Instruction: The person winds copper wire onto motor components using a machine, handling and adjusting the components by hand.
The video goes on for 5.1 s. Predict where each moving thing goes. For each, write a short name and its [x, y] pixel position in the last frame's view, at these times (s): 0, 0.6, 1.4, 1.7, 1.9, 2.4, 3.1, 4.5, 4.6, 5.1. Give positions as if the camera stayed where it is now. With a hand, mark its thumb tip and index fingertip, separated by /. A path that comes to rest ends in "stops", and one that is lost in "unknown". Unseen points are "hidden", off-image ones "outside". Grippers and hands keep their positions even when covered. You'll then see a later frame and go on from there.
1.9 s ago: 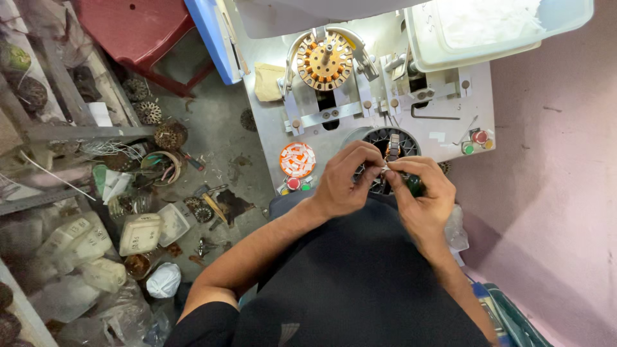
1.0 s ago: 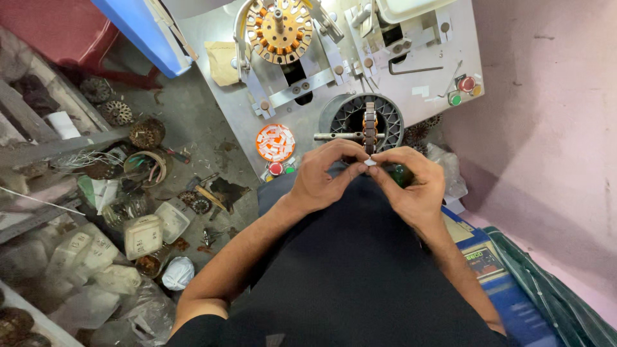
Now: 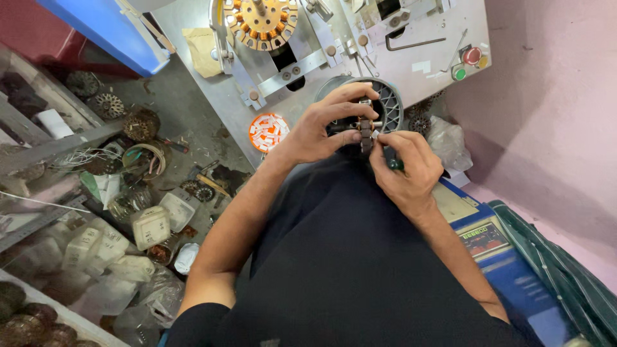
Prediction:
copper-wound stator with steel shaft: [366, 126] [363, 129] [360, 133] [356, 135] [353, 130] [350, 130] [371, 134] [372, 133] [373, 132] [382, 128]
green-handled screwdriver: [393, 160] [384, 160] [406, 123] [403, 126] [395, 130] [429, 135] [400, 175] [401, 132] [406, 136] [441, 161]
left hand: [358, 139]/[372, 114] [355, 135]/[370, 115] [353, 141]/[369, 115] [348, 142]/[366, 117] [353, 142]/[359, 117] [365, 160]/[366, 99] [365, 142]/[378, 111] [367, 124]/[381, 101] [365, 124]/[378, 98] [293, 147]/[294, 145]
right hand: [377, 141]/[385, 135] [372, 145]/[375, 137] [376, 136]/[377, 126] [371, 141]/[375, 129] [371, 138]/[374, 125] [433, 122]/[459, 111] [384, 158]/[413, 184] [390, 127]/[408, 134] [386, 139]/[394, 145] [412, 150]/[470, 150]

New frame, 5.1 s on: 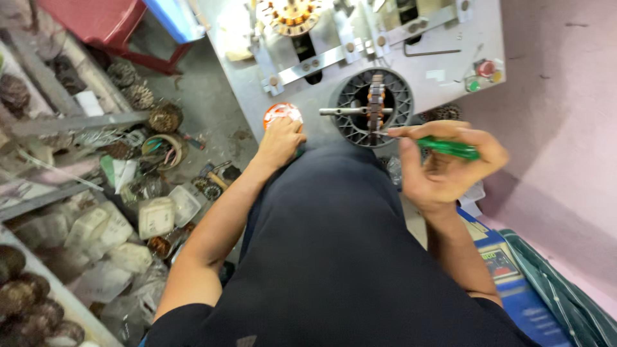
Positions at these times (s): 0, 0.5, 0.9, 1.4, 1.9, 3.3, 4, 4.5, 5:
copper-wound stator with steel shaft: [376, 108] [376, 108] [376, 108] [376, 108] [373, 125] [367, 121] [364, 123] [366, 121] [373, 118]
green-handled screwdriver: [432, 145] [397, 159] [398, 165] [410, 156] [404, 148] [398, 129] [403, 119] [399, 119] [414, 98]
small white insulation paper piece: hidden [332, 138] [358, 152] [384, 137] [384, 129] hidden hidden hidden hidden
left hand: [302, 143]/[303, 142] [325, 140]/[322, 133] [354, 154]/[352, 144] [361, 136]/[361, 115] [370, 134]/[381, 108] [368, 128]/[379, 107] [365, 134]/[379, 105] [371, 130]/[381, 106] [360, 116]/[377, 81]
right hand: [406, 135]/[458, 132] [361, 152]/[364, 136] [366, 150]/[369, 144] [391, 140]/[393, 137] [386, 135]/[392, 130] [380, 131]/[384, 123] [383, 128]/[388, 122] [386, 129]/[390, 121] [445, 76]/[441, 48]

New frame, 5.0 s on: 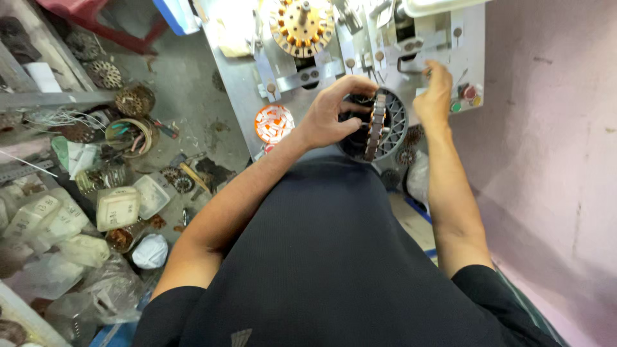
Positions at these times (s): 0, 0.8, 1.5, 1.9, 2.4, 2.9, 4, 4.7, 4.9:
green-handled screwdriver: [412, 108] [427, 76] stops
bunch of white insulation papers: hidden hidden outside outside [374, 124] [374, 136] hidden hidden hidden
left hand: [356, 120]/[375, 88] [297, 143]/[298, 126] [300, 130]/[301, 119] [314, 134]/[316, 124] [364, 130]/[359, 115] [364, 158]/[381, 150] [296, 140]/[296, 136] [332, 162]/[334, 152] [335, 162]/[333, 148]
right hand: [429, 89]/[428, 62] outside outside outside [369, 129]/[367, 111] [384, 105]/[368, 127] [416, 134]/[403, 172] [342, 159]/[346, 150] [350, 152]/[354, 147]

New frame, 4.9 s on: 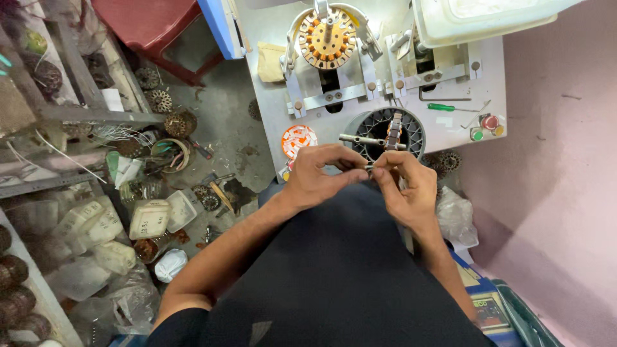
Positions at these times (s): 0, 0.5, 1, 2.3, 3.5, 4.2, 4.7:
copper-wound stator with steel shaft: [394, 135] [394, 135] [404, 127] [395, 137] [398, 136] [395, 133] [394, 131]
small white insulation paper piece: [369, 169] [380, 170] [407, 136] [398, 142] hidden [396, 139] [395, 137]
left hand: [362, 174]/[361, 161] [375, 177]/[373, 168] [392, 149]/[392, 128] [385, 140]/[388, 134] [388, 145]/[388, 135] [387, 142]/[386, 133] [385, 140]/[385, 132]
right hand: [377, 167]/[381, 163] [383, 174]/[386, 172] [411, 141]/[416, 131] [404, 142]/[406, 141] [406, 136]/[409, 133] [400, 141]/[405, 137] [398, 144]/[401, 143]

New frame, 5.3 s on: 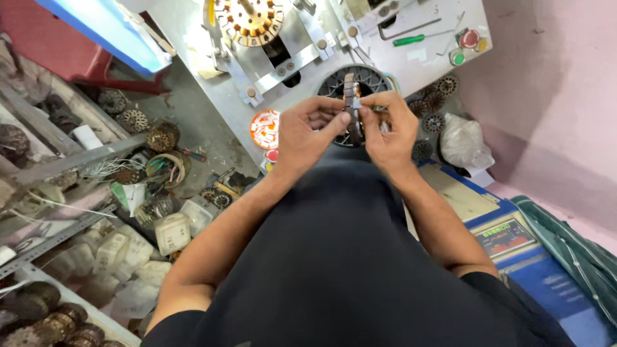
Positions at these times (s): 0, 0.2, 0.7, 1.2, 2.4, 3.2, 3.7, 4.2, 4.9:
copper-wound stator with steel shaft: [351, 106] [351, 104] [350, 96] [342, 86] [349, 101] [352, 101] [350, 108] stops
bunch of white insulation papers: [385, 126] [384, 122] [383, 111] [403, 127] hidden [403, 117] [399, 113] stops
small white insulation paper piece: [356, 103] [355, 100] [354, 98] [363, 117] [357, 105] [360, 105] [357, 113] hidden hidden
right hand: [364, 106]/[366, 101] [362, 106]/[361, 100] [364, 95]/[366, 91] [373, 120]/[376, 112] [365, 106]/[364, 96] [367, 110]/[368, 95] [361, 115]/[365, 106] stops

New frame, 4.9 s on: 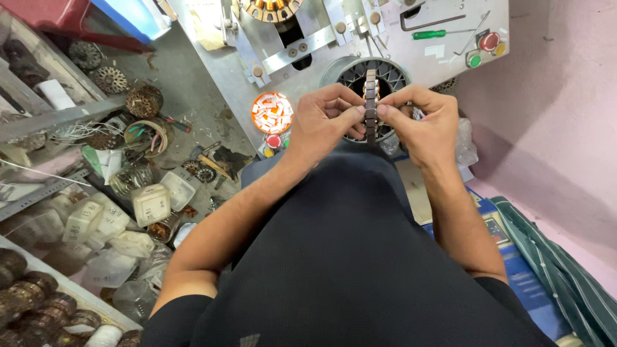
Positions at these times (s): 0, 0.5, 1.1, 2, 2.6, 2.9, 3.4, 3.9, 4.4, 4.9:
bunch of white insulation papers: [417, 114] [409, 118] [410, 121] [425, 121] [435, 120] [402, 141] hidden hidden hidden [419, 131]
small white insulation paper piece: hidden hidden hidden [376, 120] [362, 111] [362, 107] [366, 111] [376, 124] [372, 132] [378, 106]
left hand: [361, 109]/[365, 104] [356, 112]/[359, 108] [361, 112]/[359, 105] [366, 129]/[358, 122] [361, 121]/[358, 114] [362, 119]/[357, 110] [365, 121]/[362, 112] [369, 130]/[367, 118] [363, 141]/[361, 136] [373, 135]/[372, 92]
right hand: [380, 108]/[384, 105] [378, 112]/[378, 108] [379, 111]/[379, 105] [400, 124]/[389, 114] [463, 79]/[446, 96] [442, 67]/[419, 115] [419, 106]/[410, 108] [384, 122]/[389, 117] [370, 135]/[379, 128] [385, 111]/[390, 97]

